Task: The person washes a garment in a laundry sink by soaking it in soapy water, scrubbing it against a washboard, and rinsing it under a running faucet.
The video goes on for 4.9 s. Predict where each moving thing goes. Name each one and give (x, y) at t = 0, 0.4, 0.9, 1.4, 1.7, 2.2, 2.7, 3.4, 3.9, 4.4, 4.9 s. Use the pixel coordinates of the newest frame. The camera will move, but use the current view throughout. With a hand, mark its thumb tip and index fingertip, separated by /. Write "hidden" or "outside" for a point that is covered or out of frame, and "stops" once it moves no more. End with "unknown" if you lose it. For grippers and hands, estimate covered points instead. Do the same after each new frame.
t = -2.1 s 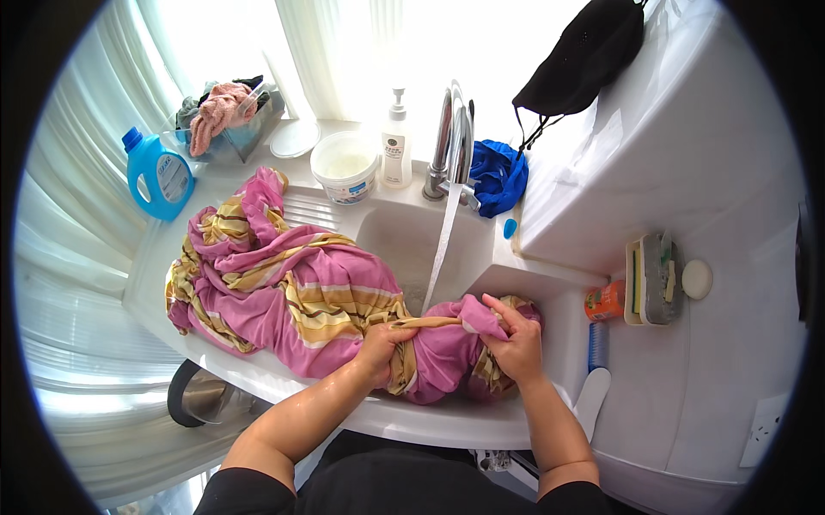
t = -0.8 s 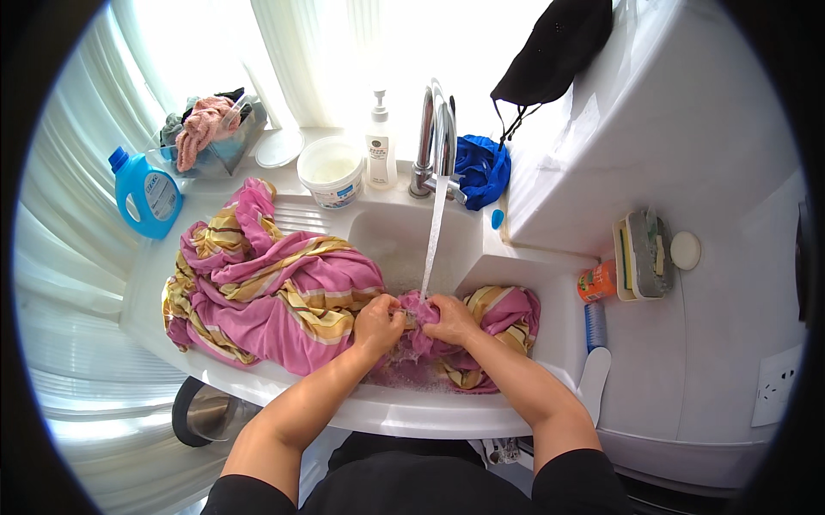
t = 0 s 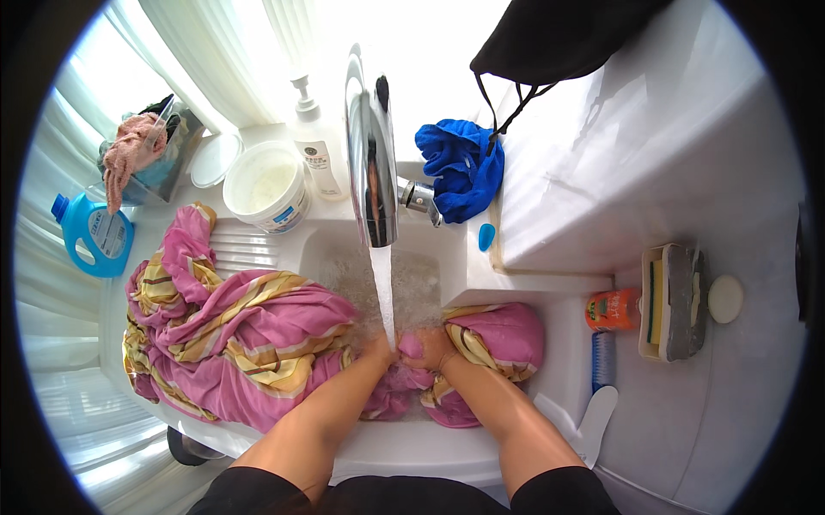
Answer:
pink and yellow striped cloth: (290, 348) (293, 337) (295, 342) (293, 339) (293, 332) (297, 336) (299, 331) (292, 346) (289, 332) (276, 326) (292, 338)
left hand: (401, 335)/(391, 337) (419, 350)/(406, 345) (436, 380)/(418, 348) (421, 362)/(419, 357) (410, 358)/(397, 354) (429, 385)/(426, 367) (429, 345)/(420, 320) (424, 389)/(409, 359) (420, 363)/(409, 344) (405, 370)/(393, 344) (401, 328)/(380, 324)
right hand: (402, 364)/(411, 342) (429, 388)/(430, 361) (432, 398)/(437, 351) (414, 373)/(409, 353) (464, 368)/(478, 357) (422, 400)/(445, 386) (424, 373)/(440, 329) (420, 397)/(428, 362) (423, 355)/(430, 331) (412, 230)/(429, 197) (414, 372)/(412, 341)

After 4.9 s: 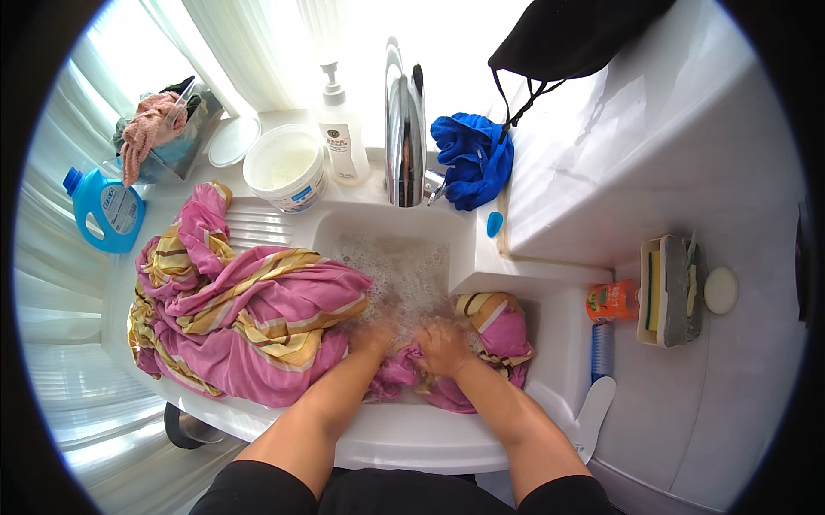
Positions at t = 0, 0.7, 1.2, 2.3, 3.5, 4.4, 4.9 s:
left hand: (404, 316)/(383, 313) (383, 309)/(352, 284) (428, 366)/(417, 321) (436, 353)/(428, 353) (428, 356)/(426, 334) (419, 406)/(427, 342) (430, 363)/(434, 341)
right hand: (415, 360)/(414, 329) (489, 373)/(502, 353) (413, 390)/(428, 324) (453, 357)/(455, 357) (437, 383)/(450, 339) (451, 404)/(483, 331) (443, 368)/(449, 338)

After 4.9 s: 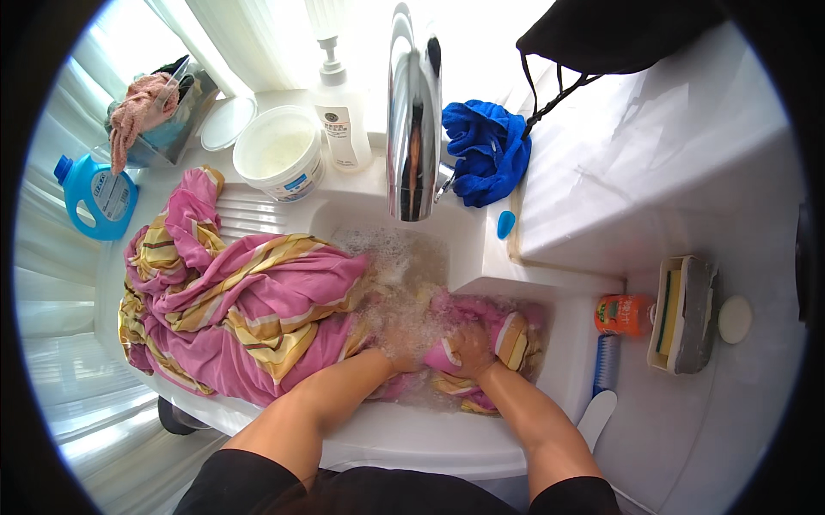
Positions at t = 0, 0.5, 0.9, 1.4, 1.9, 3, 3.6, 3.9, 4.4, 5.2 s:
pink and yellow striped cloth: (290, 319) (277, 308) (258, 317) (269, 321) (297, 353) (313, 307) (313, 305) (319, 325) (310, 321) (314, 307)
left hand: (426, 359)/(431, 336) (382, 373)/(398, 324) (268, 394)/(272, 304) (247, 361)/(253, 295) (264, 404)/(256, 307) (381, 283)/(377, 257) (360, 268)/(352, 230) (350, 236)/(341, 204) (397, 336)/(377, 300) (347, 249)/(351, 255)
right hand: (440, 365)/(446, 334) (488, 404)/(499, 374) (391, 348)/(403, 274) (337, 409)/(341, 343) (468, 418)/(472, 378) (381, 308)/(391, 273) (382, 275)/(396, 253) (433, 318)/(420, 297) (409, 333)/(418, 298) (383, 285)/(398, 260)

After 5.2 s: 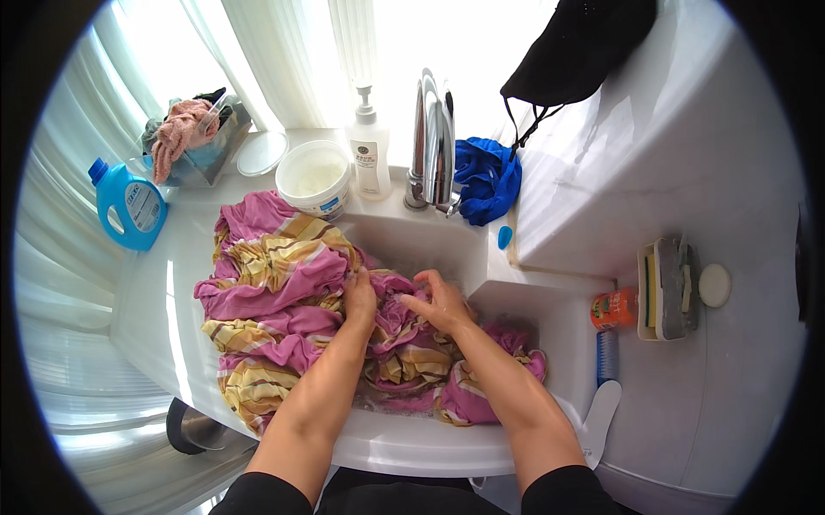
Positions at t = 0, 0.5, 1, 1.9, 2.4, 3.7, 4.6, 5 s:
pink and yellow striped cloth: (342, 322) (337, 324) (334, 312) (340, 350) (375, 343) (401, 361) (428, 376) (422, 358)
left hand: (372, 272)/(375, 278) (418, 344)/(406, 319) (416, 287)/(411, 290) (330, 308)/(335, 302) (315, 183)/(319, 202) (357, 370)/(368, 343) (400, 288)/(395, 288) (407, 327)/(391, 336)
right hand: (405, 302)/(417, 281) (409, 389)/(419, 338) (397, 320)/(418, 304) (340, 336)/(323, 315) (405, 319)/(410, 294) (405, 328)/(419, 333) (421, 293)/(434, 285) (414, 260)/(422, 259)

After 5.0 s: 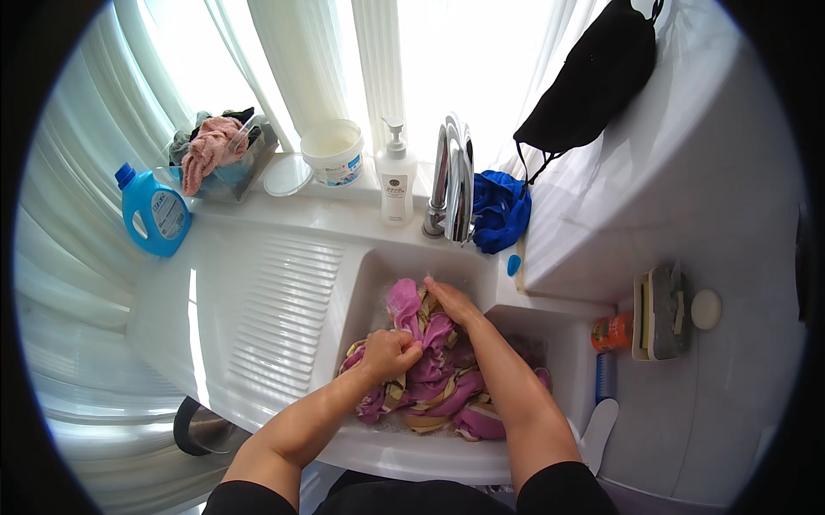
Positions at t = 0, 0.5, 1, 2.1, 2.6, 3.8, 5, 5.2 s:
left hand: (419, 344)/(404, 352) (417, 348)/(411, 343) (422, 305)/(418, 302) (420, 317)/(402, 327) (397, 290)/(392, 295) (416, 324)/(409, 316) (423, 347)/(407, 329) (418, 324)/(406, 325)
right hand: (427, 283)/(433, 282) (418, 374)/(428, 349) (426, 298)/(427, 293) (419, 347)/(431, 335) (469, 320)/(466, 337) (410, 331)/(426, 317) (416, 363)/(428, 332) (414, 347)/(429, 321)

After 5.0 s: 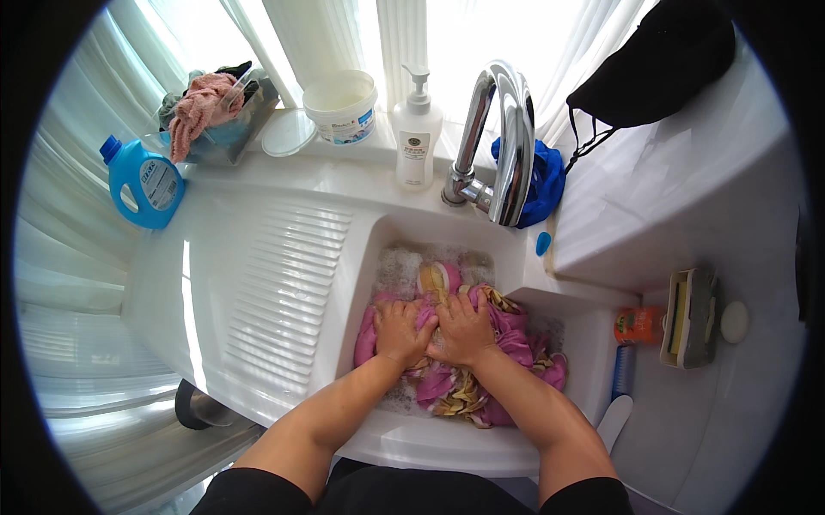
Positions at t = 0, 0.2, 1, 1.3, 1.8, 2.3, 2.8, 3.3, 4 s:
pink and yellow striped cloth: (451, 350) (450, 353) (454, 356) (457, 367) (451, 359) (444, 351) (461, 377) (456, 365) (449, 358)
left hand: (435, 322)/(419, 302) (430, 296)/(417, 296) (441, 276)/(410, 274) (434, 337)/(431, 332) (429, 336)/(419, 323) (420, 296)/(414, 305) (426, 362)/(402, 319) (422, 320)/(416, 318) (428, 348)/(403, 308)
right hand: (427, 340)/(442, 307) (425, 322)/(443, 294) (461, 422)/(469, 410) (436, 376)/(457, 321) (428, 349)/(427, 318) (424, 263)/(430, 266) (466, 382)/(467, 368) (428, 349)/(437, 329) (460, 356)/(456, 311)

